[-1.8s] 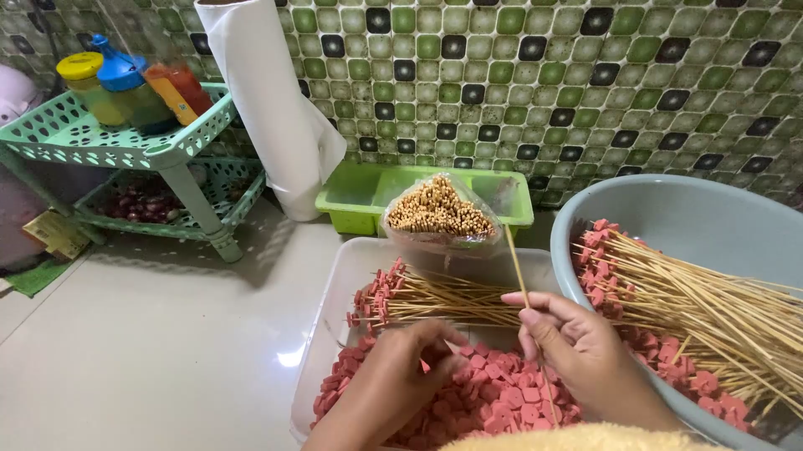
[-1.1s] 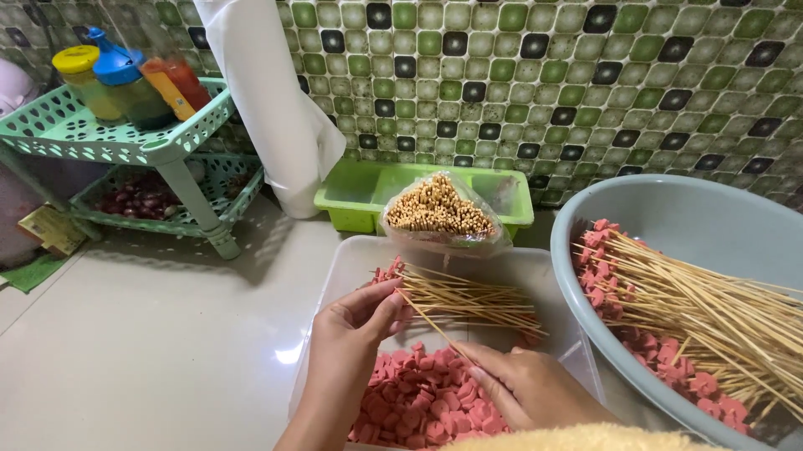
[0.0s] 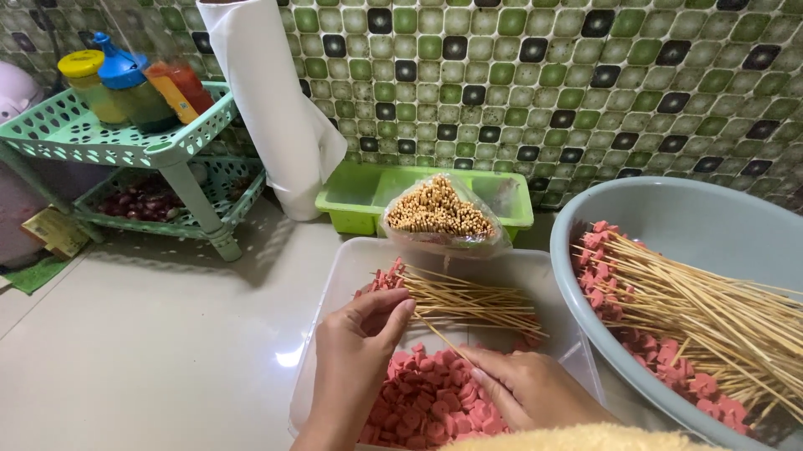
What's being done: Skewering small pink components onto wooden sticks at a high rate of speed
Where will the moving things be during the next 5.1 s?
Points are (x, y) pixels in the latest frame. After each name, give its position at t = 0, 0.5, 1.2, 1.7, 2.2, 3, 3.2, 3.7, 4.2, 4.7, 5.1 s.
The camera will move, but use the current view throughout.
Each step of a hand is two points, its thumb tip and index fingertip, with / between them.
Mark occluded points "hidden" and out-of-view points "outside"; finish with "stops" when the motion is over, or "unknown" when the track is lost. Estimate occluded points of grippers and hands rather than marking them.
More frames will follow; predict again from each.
wooden skewer: (464, 357) (455, 294) hidden hidden hidden hidden hidden hidden hidden hidden hidden
wooden skewer: hidden hidden hidden hidden hidden hidden hidden (643, 148) (545, 283) (524, 297) (493, 370)
small pink slice: (401, 298) (380, 254) hidden hidden hidden hidden hidden hidden hidden hidden hidden
left hand: (409, 311)/(407, 296) (396, 304)/(404, 297) (453, 394)/(444, 395) (449, 403)/(454, 399) (452, 402)/(457, 398) (446, 364)/(443, 378) (460, 362)/(433, 386) (450, 385)/(467, 369) (445, 350)/(455, 344) (443, 335)/(444, 333) (452, 346)/(449, 334)
right hand: (482, 382)/(457, 351) (472, 310)/(460, 301) (481, 288)/(481, 289) (490, 279)/(491, 282) (479, 212)/(472, 200) (477, 219)/(477, 214) (467, 214)/(477, 213) outside/(713, 95) (578, 219)/(591, 182) (572, 265)/(551, 256) (519, 391)/(496, 383)

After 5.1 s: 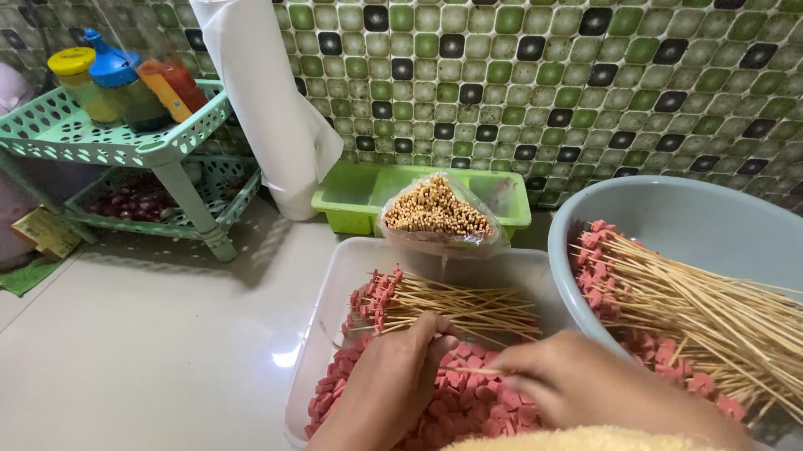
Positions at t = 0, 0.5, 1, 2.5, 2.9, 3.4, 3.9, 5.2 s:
wooden skewer: (489, 371) (457, 333) (461, 346) (462, 348) (473, 347) (470, 320) hidden hidden
small pink slice: hidden (384, 287) (393, 294) (399, 306) (387, 303) (386, 290) hidden hidden
left hand: (448, 347)/(445, 335) (385, 303)/(382, 281) (394, 308)/(390, 284) (407, 323)/(407, 301) (393, 319)/(392, 295) (389, 303)/(364, 286) (433, 379)/(427, 365) (403, 369)/(410, 356)
right hand: (516, 392)/(492, 384) (503, 386)/(461, 328) (498, 393)/(459, 340) (499, 389)/(465, 345) (502, 378)/(474, 346) (497, 341)/(471, 316) (493, 278)/(489, 275) (467, 224)/(474, 228)

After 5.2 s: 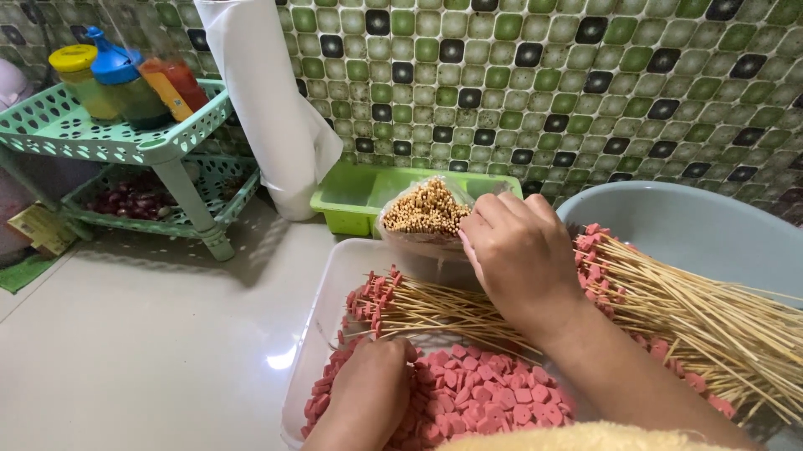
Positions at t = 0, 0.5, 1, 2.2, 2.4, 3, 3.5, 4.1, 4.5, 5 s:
wooden skewer: hidden hidden hidden (653, 205) (556, 291) (453, 319) (446, 327) (442, 334) (445, 335) (451, 333)
small pink slice: hidden hidden hidden hidden hidden hidden (384, 293) (366, 292) (369, 293) (377, 297)
left hand: (401, 372)/(408, 359) (393, 369)/(405, 352) (398, 369)/(414, 350) (411, 361)/(422, 342) (409, 358)/(421, 342) (403, 341)/(411, 319) (383, 306)/(373, 275) (364, 300)/(335, 270) (370, 304)/(345, 271) (380, 322)/(373, 273)
right hand: (467, 228)/(473, 232) (466, 239)/(469, 226) (483, 234)/(474, 225) (802, 124)/(705, 135) (617, 210)/(657, 188) (473, 334)/(458, 317) (463, 345)/(443, 321) (466, 359)/(442, 331) (467, 359)/(443, 332) (469, 353)/(450, 328)

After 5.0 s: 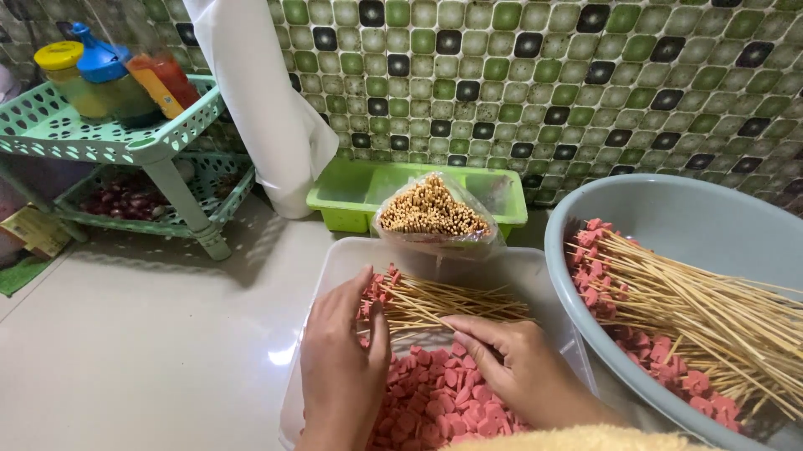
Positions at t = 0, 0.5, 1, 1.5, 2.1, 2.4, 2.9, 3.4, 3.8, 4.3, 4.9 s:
wooden skewer: (449, 328) (450, 328) (440, 280) hidden hidden hidden hidden hidden hidden hidden hidden
wooden skewer: hidden hidden hidden hidden hidden hidden (581, 162) (469, 288) (468, 307) (450, 341) (452, 341)
small pink slice: (373, 293) (378, 293) (361, 251) hidden hidden hidden hidden hidden hidden hidden hidden
small pink slice: hidden hidden hidden hidden hidden hidden hidden hidden hidden (384, 292) (429, 322)
left hand: (376, 318)/(368, 269) (384, 318)/(384, 271) (389, 316)/(390, 293) (434, 381)/(440, 359) (440, 406)/(441, 392) (431, 392)/(438, 385) (422, 380)/(438, 370) (428, 383)/(429, 386) (404, 317)/(397, 287) (381, 301)/(362, 270) (425, 330)/(425, 305)
right hand: (468, 349)/(448, 323) (467, 347)/(447, 324) (465, 289)/(452, 276) (455, 300)/(448, 282) (459, 238)/(446, 222) (480, 229)/(473, 208) (618, 121)/(612, 131) (479, 312)/(470, 312) (472, 332)/(458, 319) (458, 356)/(442, 335) (462, 355)/(448, 341)

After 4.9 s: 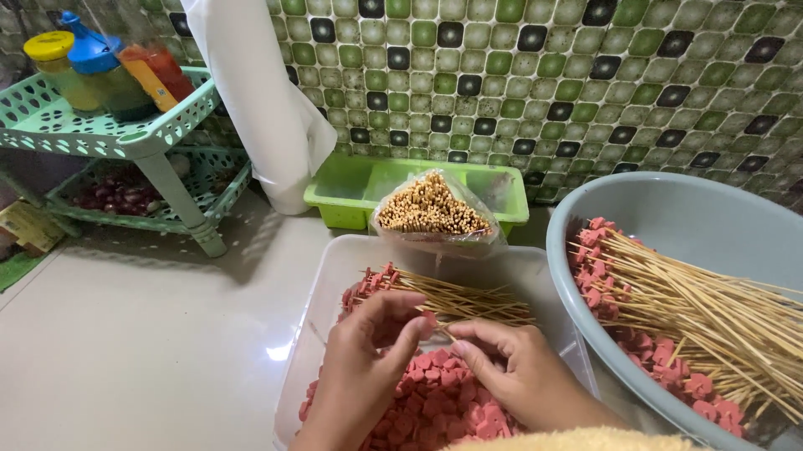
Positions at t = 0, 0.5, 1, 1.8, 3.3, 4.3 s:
wooden skewer: (452, 340) (455, 337) (452, 338) (449, 345) (453, 346) (461, 294)
small pink slice: (428, 321) (442, 337) (412, 312) (390, 303) (409, 313) (391, 266)
left hand: (424, 329)/(424, 304) (440, 351)/(449, 325) (412, 327)/(412, 289) (385, 312)/(390, 292) (409, 330)/(410, 302) (405, 330)/(406, 323)
right hand: (461, 355)/(448, 340) (466, 352)/(452, 334) (460, 356)/(443, 337) (460, 361)/(440, 340) (462, 361)/(445, 347) (478, 309)/(466, 310)

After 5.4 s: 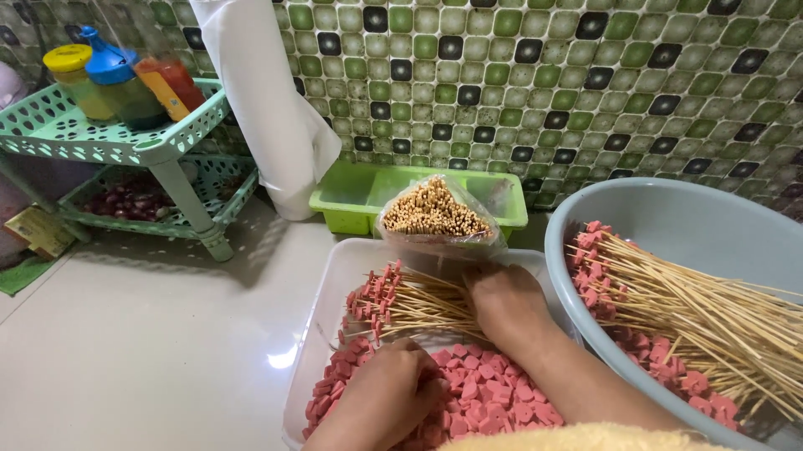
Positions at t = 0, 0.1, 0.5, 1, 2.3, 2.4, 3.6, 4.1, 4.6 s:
wooden skewer: hidden hidden hidden hidden hidden hidden (487, 314) (461, 352) (444, 329)
left hand: (437, 389)/(428, 387) (438, 389)/(429, 388) (433, 386)/(432, 388) (429, 382)/(423, 390) (425, 366)/(435, 347) (426, 366)/(435, 349) (383, 323)/(392, 305) (388, 321)/(395, 302) (368, 308)/(364, 292)
right hand: (473, 283)/(477, 282) (471, 284)/(475, 281) (450, 280)/(447, 273) (471, 228)/(471, 222) (469, 204)/(470, 195) (472, 203)/(472, 185) (569, 288)/(563, 269) (492, 365)/(468, 346) (485, 368)/(446, 319)

